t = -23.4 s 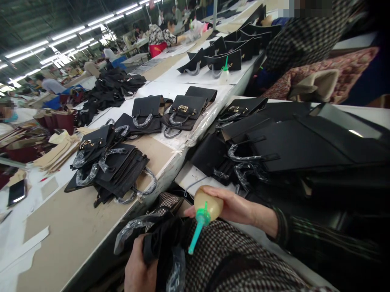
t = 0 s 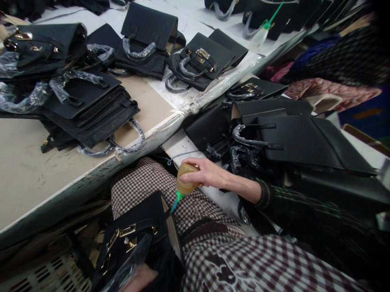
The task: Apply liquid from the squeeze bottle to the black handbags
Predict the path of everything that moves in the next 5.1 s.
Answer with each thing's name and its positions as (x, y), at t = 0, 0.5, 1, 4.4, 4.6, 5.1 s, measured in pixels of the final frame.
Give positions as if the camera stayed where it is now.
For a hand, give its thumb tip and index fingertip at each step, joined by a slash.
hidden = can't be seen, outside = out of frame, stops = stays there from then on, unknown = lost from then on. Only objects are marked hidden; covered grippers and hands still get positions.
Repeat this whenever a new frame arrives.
yellow squeeze bottle with green nozzle: (187, 179) (188, 189) (195, 196) (217, 220) (210, 245) (190, 249)
black handbag with plastic-wrapped handles: hidden hidden hidden hidden (87, 275) outside
right hand: (180, 180)/(181, 174) (181, 187)/(181, 183) (189, 194)/(186, 188) (219, 198)/(194, 219) (213, 216)/(185, 240) (189, 221)/(181, 227)

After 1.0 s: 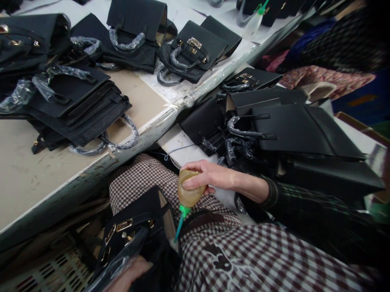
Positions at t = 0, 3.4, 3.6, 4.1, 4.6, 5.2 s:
yellow squeeze bottle with green nozzle: (190, 188) (210, 210) (203, 233) (184, 238) (168, 200) (170, 196)
black handbag with plastic-wrapped handles: hidden hidden (86, 268) outside (96, 254) (121, 216)
right hand: (183, 186)/(181, 182) (212, 188)/(187, 210) (205, 206)/(178, 230) (182, 212)/(174, 219) (163, 180)/(144, 186) (166, 177)/(152, 190)

